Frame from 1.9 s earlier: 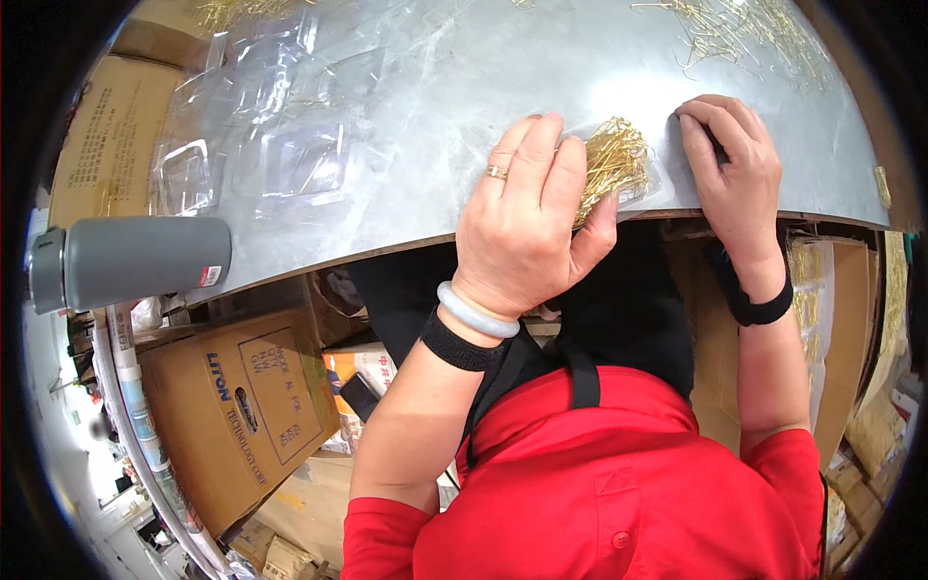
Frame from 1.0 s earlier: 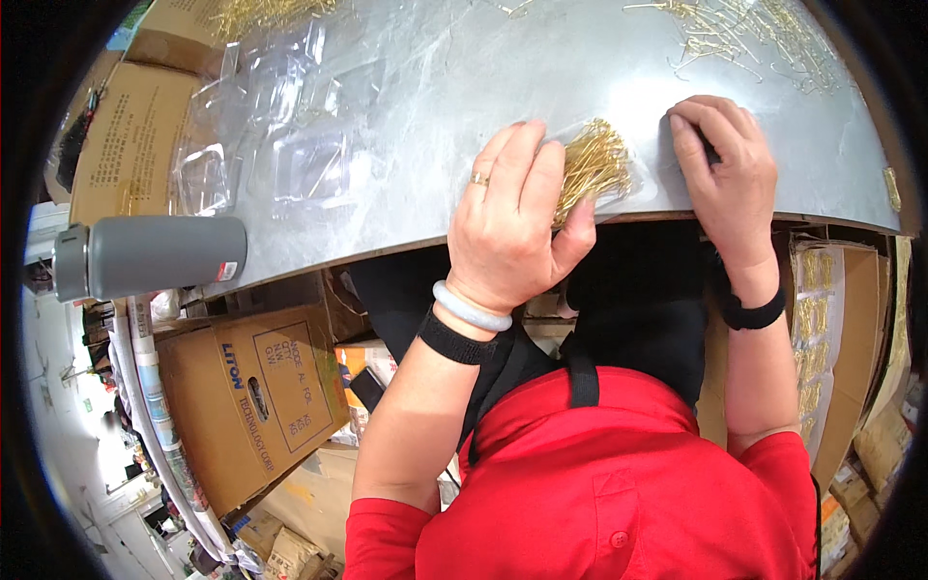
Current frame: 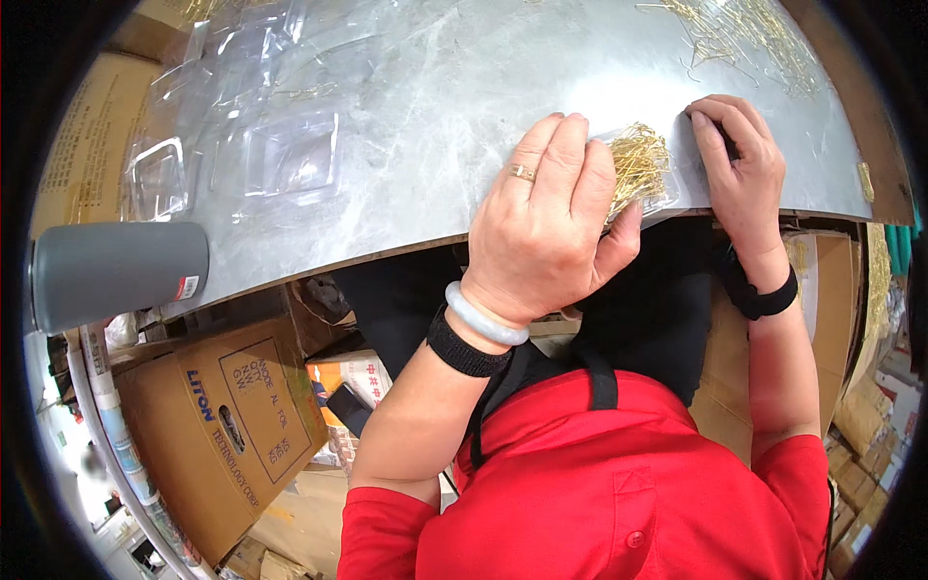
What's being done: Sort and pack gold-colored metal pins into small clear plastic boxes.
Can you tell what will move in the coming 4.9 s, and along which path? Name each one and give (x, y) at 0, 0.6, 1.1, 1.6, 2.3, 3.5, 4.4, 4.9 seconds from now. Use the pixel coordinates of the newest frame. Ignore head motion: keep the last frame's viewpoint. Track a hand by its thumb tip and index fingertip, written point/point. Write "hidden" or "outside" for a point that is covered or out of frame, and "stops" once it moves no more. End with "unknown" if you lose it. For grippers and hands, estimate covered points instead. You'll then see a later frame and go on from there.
small clear plastic box of gold pins: (634, 173) (634, 175) (633, 172) (629, 176) (625, 175) (622, 170) (603, 163) (598, 160)
left hand: (625, 202)/(603, 143) (621, 205)/(602, 146) (615, 202)/(599, 144) (612, 202)/(600, 144) (609, 199)/(595, 142) (609, 195)/(591, 138) (587, 193)/(568, 135) (585, 189)/(565, 131)

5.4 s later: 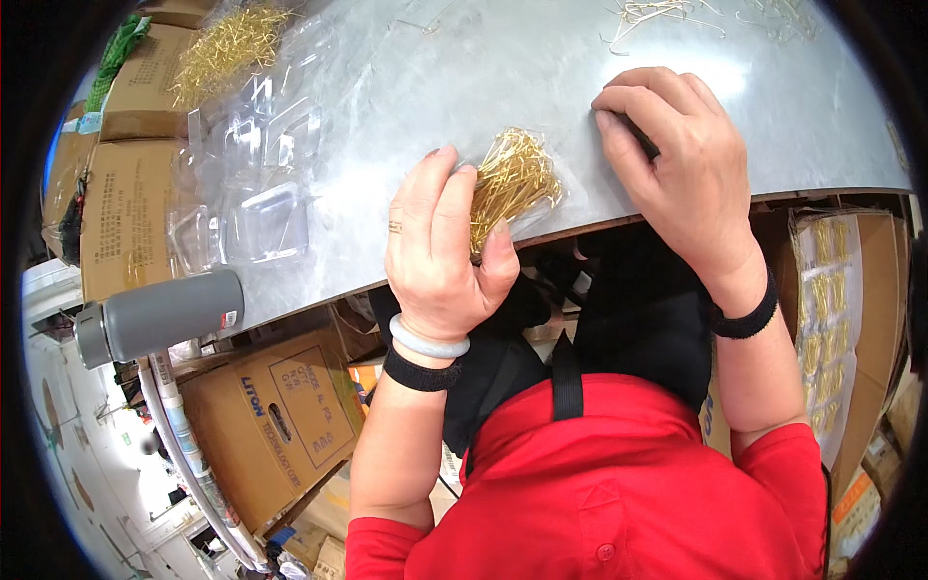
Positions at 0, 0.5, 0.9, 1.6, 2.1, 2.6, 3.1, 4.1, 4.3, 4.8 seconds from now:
small clear plastic box of gold pins: (510, 186) (514, 190) (513, 186) (511, 211) (512, 207) (496, 201) (504, 196) (517, 150) (519, 142) (531, 150)
left hand: (500, 218)/(465, 165) (510, 224)/(474, 171) (513, 218)/(472, 165) (541, 250)/(492, 175) (538, 252)/(500, 173) (521, 242)/(478, 173) (522, 233)/(494, 173) (439, 183)/(440, 124) (516, 196)/(483, 114) (526, 184)/(522, 135)
right hand: (612, 114)/(612, 108) (613, 116)/(612, 106) (616, 110)/(615, 101) (557, 213)/(547, 157) (557, 184)/(554, 165) (526, 232)/(517, 138) (571, 215)/(588, 127) (538, 196)/(528, 111) (546, 188)/(534, 99) (571, 154)/(566, 103)

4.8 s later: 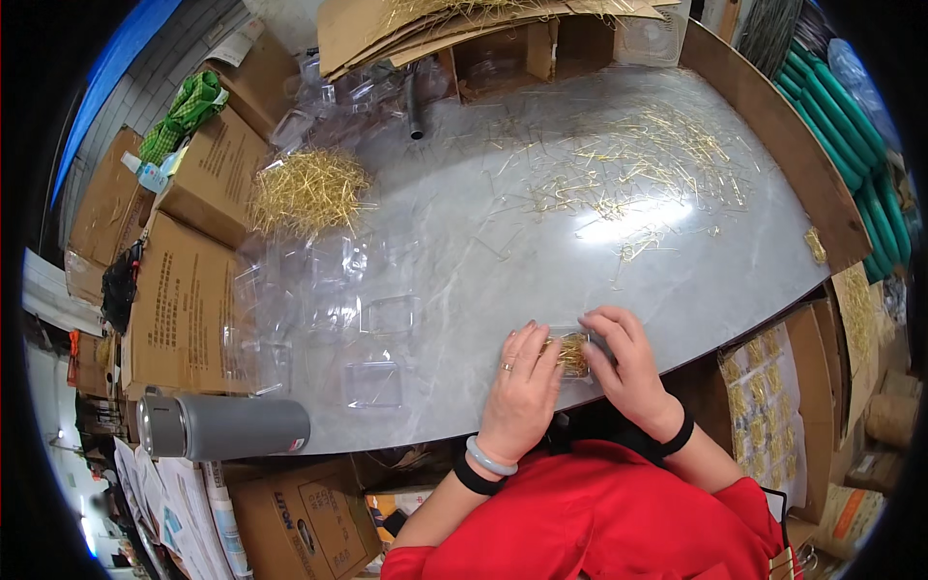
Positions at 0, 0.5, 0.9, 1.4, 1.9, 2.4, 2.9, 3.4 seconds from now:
small clear plastic box of gold pins: (567, 354) (563, 357) (551, 353) (793, 259) (805, 251) stops
small bunch of loose gold pins: hidden hidden hidden hidden hidden (610, 258) (551, 319) (551, 319)
left hand: (557, 369)/(556, 339) (552, 370)/(553, 332) (575, 416)/(531, 327) (565, 390)/(527, 327) (563, 380)/(538, 330) (574, 376)/(536, 328) (593, 382)/(532, 320) (585, 371)/(529, 315)
right hand: (584, 350)/(584, 321) (568, 368)/(565, 324) (551, 385)/(556, 335) (788, 272)/(804, 257) (771, 249)/(787, 219) (619, 256)/(600, 221) (652, 315)/(643, 271) (593, 244)/(583, 232)

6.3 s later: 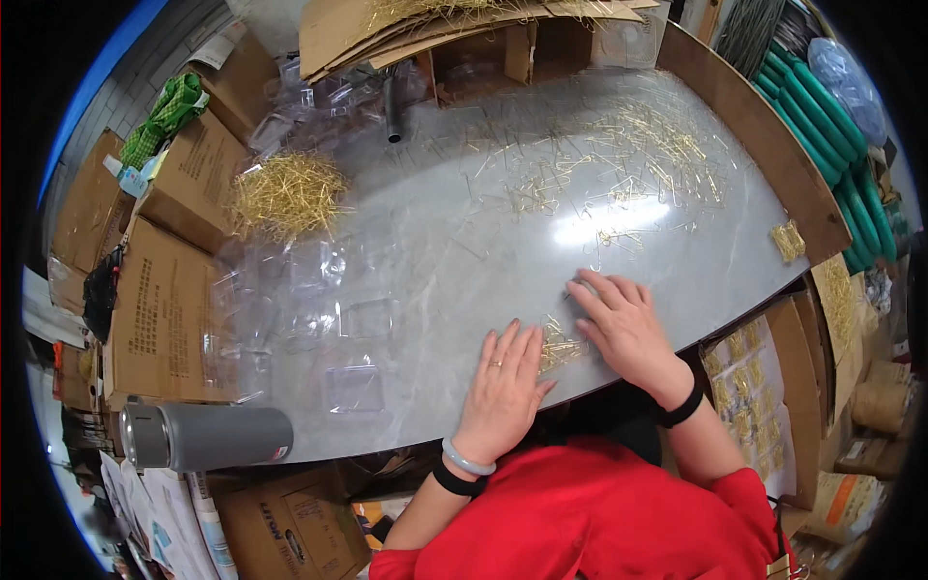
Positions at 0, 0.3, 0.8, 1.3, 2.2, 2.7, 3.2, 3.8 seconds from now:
small bunch of loose gold pins: (557, 345) (557, 359) (561, 355) (565, 352) (559, 353) (553, 361) (528, 372) (518, 370)
left hand: (547, 383)/(536, 329) (545, 381)/(534, 327) (535, 378)/(536, 332) (540, 378)/(533, 328) (544, 378)/(531, 324) (542, 379)/(528, 323) (529, 404)/(498, 315) (508, 384)/(503, 338)
right hand: (586, 325)/(584, 291) (580, 371)/(561, 339) (547, 372)/(550, 316) (564, 381)/(554, 328) (553, 364)/(542, 331) (557, 369)/(541, 336) (536, 390)/(519, 351) (538, 380)/(515, 352)

